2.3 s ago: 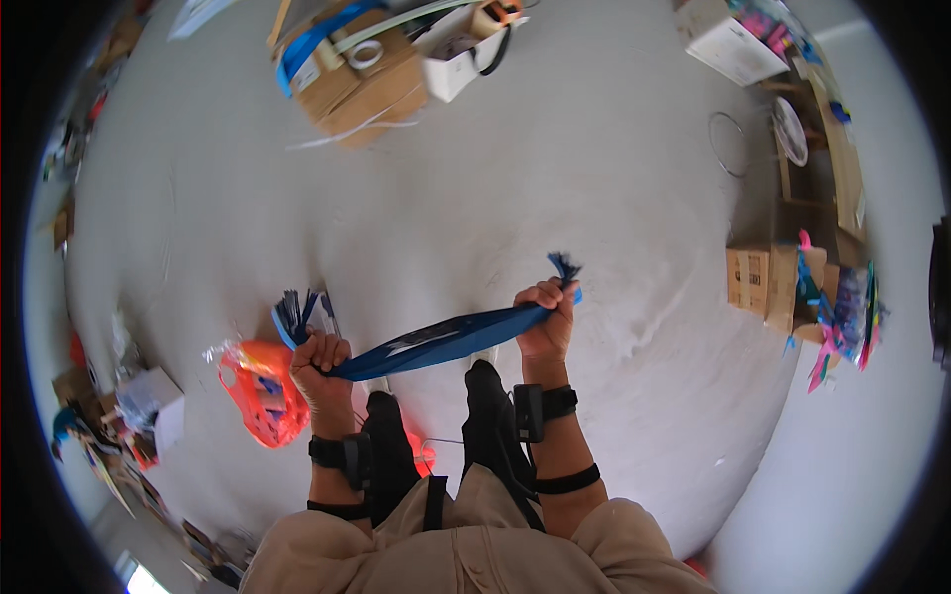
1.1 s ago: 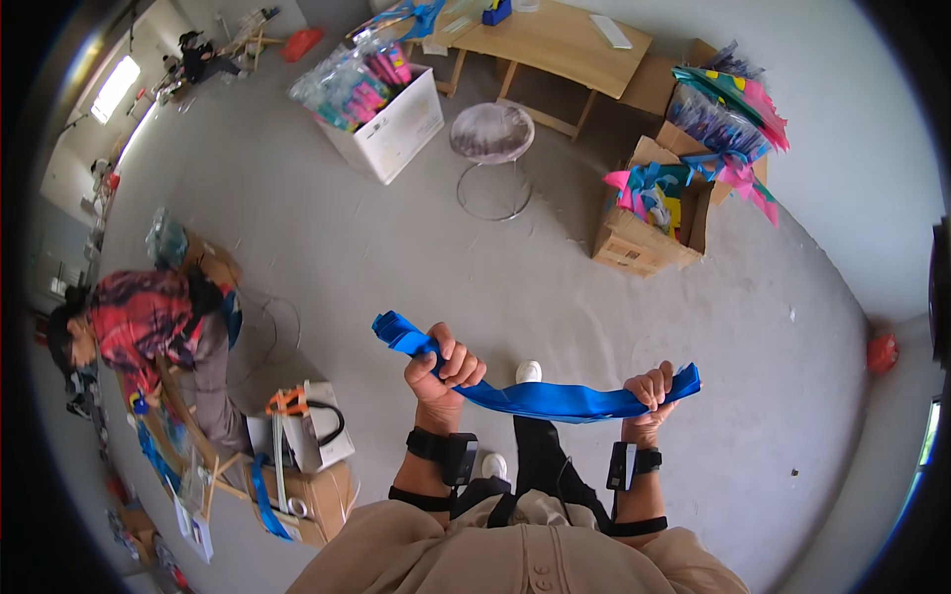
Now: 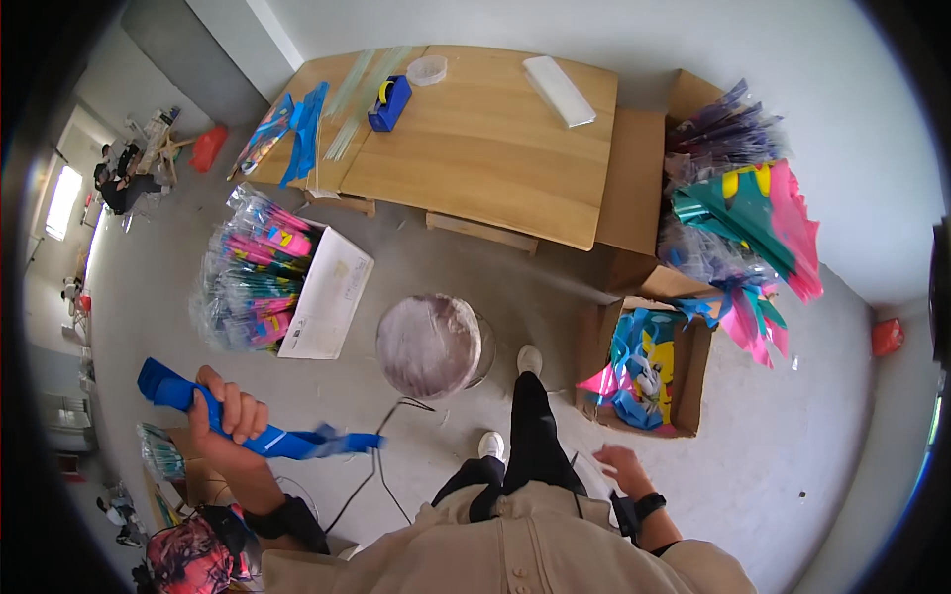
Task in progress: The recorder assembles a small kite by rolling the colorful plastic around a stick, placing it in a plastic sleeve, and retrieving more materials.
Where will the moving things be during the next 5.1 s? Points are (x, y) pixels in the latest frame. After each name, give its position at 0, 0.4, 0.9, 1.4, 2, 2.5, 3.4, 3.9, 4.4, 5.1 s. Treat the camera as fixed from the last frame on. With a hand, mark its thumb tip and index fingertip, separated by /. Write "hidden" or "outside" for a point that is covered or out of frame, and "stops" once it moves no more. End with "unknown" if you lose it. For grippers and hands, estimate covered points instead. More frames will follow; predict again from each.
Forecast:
bundle of blue plastic strips: (256, 432) (246, 362) (258, 304) (313, 180) (320, 220) (298, 217) (330, 207) (327, 186) (336, 206) (310, 177)
left hand: (191, 387)/(214, 397) (191, 335)/(203, 339) (186, 238)/(197, 243) (275, 141)/(276, 150) (298, 168)/(294, 177) (301, 147)/(294, 154) (308, 162)/(304, 172) (305, 160)/(309, 161) (334, 176)/(341, 165) (309, 172)/(319, 175)
right hand: (603, 456)/(597, 457) (607, 446)/(602, 444) (574, 454)/(566, 457) (504, 476)/(503, 481) (509, 490)/(507, 496) (518, 455)/(516, 459) (437, 296)/(430, 305) (464, 232)/(461, 232) (342, 212)/(355, 171) (338, 203)/(339, 213)

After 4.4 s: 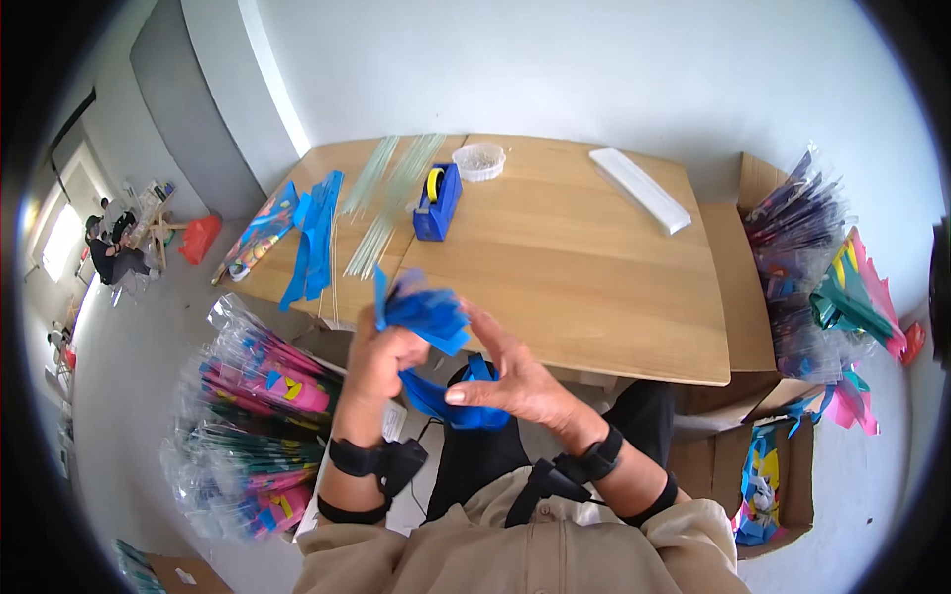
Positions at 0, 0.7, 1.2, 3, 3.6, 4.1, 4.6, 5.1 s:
bundle of blue plastic strips: (423, 379) (380, 332) (409, 373) (219, 167) (276, 251) (288, 254) (291, 221) (291, 221)
left hand: (413, 317)/(420, 293) (352, 301)/(370, 308) (378, 359)/(395, 324) (189, 121)/(196, 125) (276, 275)/(278, 283) (283, 282)/(277, 287) (311, 274)/(312, 275) (501, 329)/(500, 323)
right hand: (445, 397)/(450, 307) (408, 363)/(407, 379) (417, 397)/(432, 401) (447, 334)/(449, 335) (449, 340)/(447, 337) (455, 342)/(454, 340) (454, 341)/(455, 340) (687, 293)/(684, 301)

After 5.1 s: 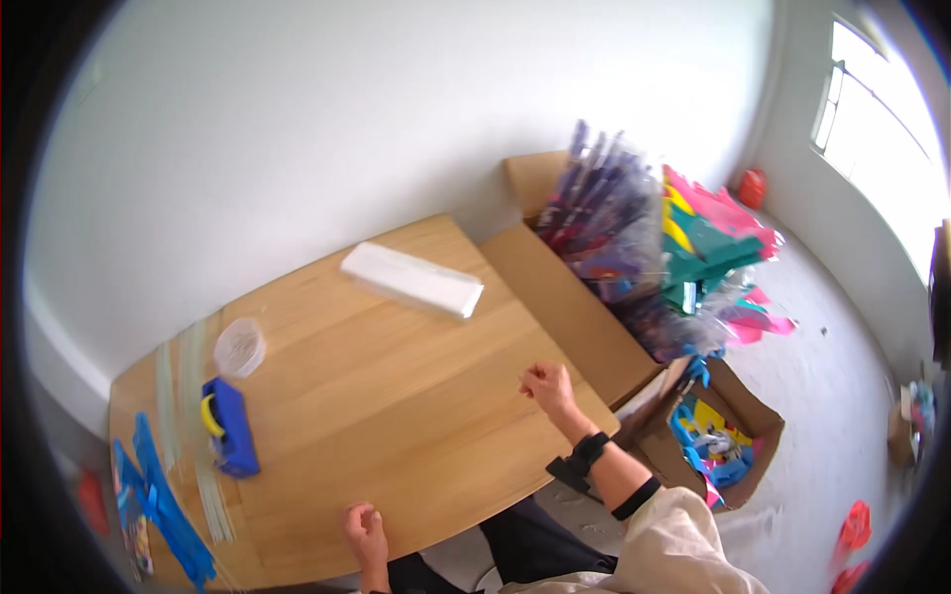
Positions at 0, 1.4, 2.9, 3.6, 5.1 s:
stack of teal and pink Pikachu kites: (710, 238) (710, 238) (712, 239) (495, 405) (407, 434)
left hand: (372, 515)/(367, 512) (403, 456)/(395, 444) (395, 461)/(385, 447) (408, 499)/(423, 478) (357, 463)/(341, 454)
right hand: (524, 372)/(525, 381) (440, 321)/(448, 300) (696, 251)/(692, 257) (419, 482)/(426, 467) (443, 339)/(442, 332)

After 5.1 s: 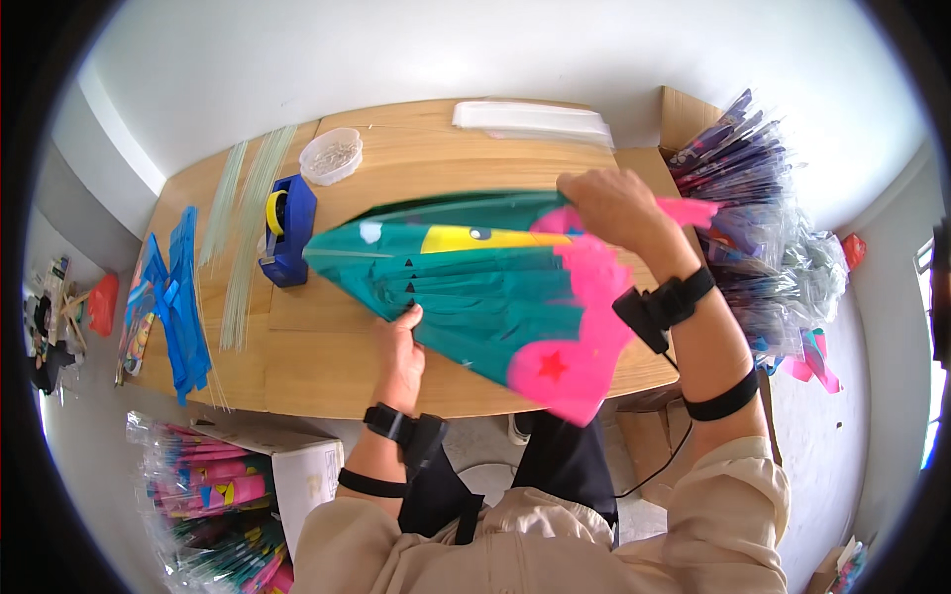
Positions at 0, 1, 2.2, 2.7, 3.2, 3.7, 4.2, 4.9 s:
stack of teal and pink Pikachu kites: (498, 290) (524, 317) (482, 325) (471, 324) (479, 318) (472, 322) (470, 321) (467, 310)
left hand: (418, 305)/(404, 291) (429, 271)/(413, 240) (335, 340)/(343, 333) (336, 346)/(349, 333) (312, 343)/(347, 345) (346, 378)/(341, 337) (293, 325)/(282, 316) (290, 320)/(289, 307)
right hand: (578, 207)/(578, 202) (635, 263)/(640, 248) (429, 327)/(428, 328) (401, 296)/(399, 304) (375, 310)/(388, 316) (398, 295)/(408, 293) (414, 268)/(416, 290) (361, 278)/(372, 301)

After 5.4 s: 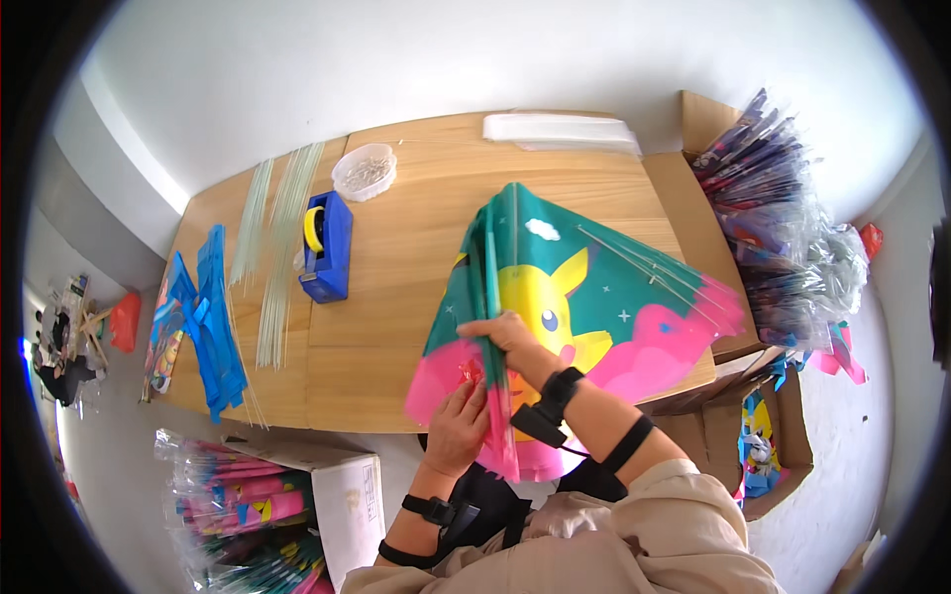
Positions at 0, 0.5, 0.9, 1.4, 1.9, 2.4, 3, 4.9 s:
stack of teal and pink Pikachu kites: (532, 327) (533, 306) (700, 254) (780, 267) (611, 329) (580, 315) (577, 317) (548, 311)
left hand: (487, 416)/(494, 393) (409, 406)/(402, 390) (441, 358)/(377, 298) (425, 399)/(421, 320) (414, 338)/(419, 313) (429, 327)/(424, 312) (426, 312)/(418, 298) (357, 329)/(339, 323)
right hand: (467, 325)/(471, 320) (594, 321)/(582, 273) unknown

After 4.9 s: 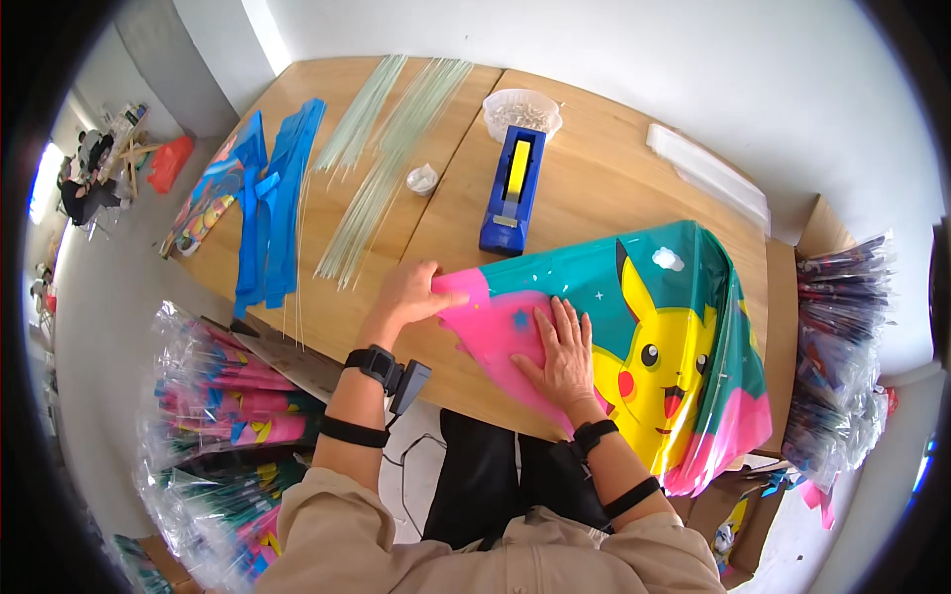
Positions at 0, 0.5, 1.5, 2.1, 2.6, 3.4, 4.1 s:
stack of teal and pink Pikachu kites: (661, 353) (668, 364) (669, 356) (669, 362) (668, 362) (661, 366) (679, 367)
left hand: (456, 282)/(433, 265) (508, 400)/(511, 386) (473, 320)/(472, 307) (505, 371)/(505, 345) (431, 336)/(419, 312) (544, 371)/(548, 327) (543, 379)/(550, 333)
right hand: (519, 354)/(542, 310) (556, 332)/(555, 330) (618, 367)/(608, 352) (613, 337)/(595, 335) (667, 374)/(701, 345) (714, 295)/(735, 277) (731, 287)/(727, 278)

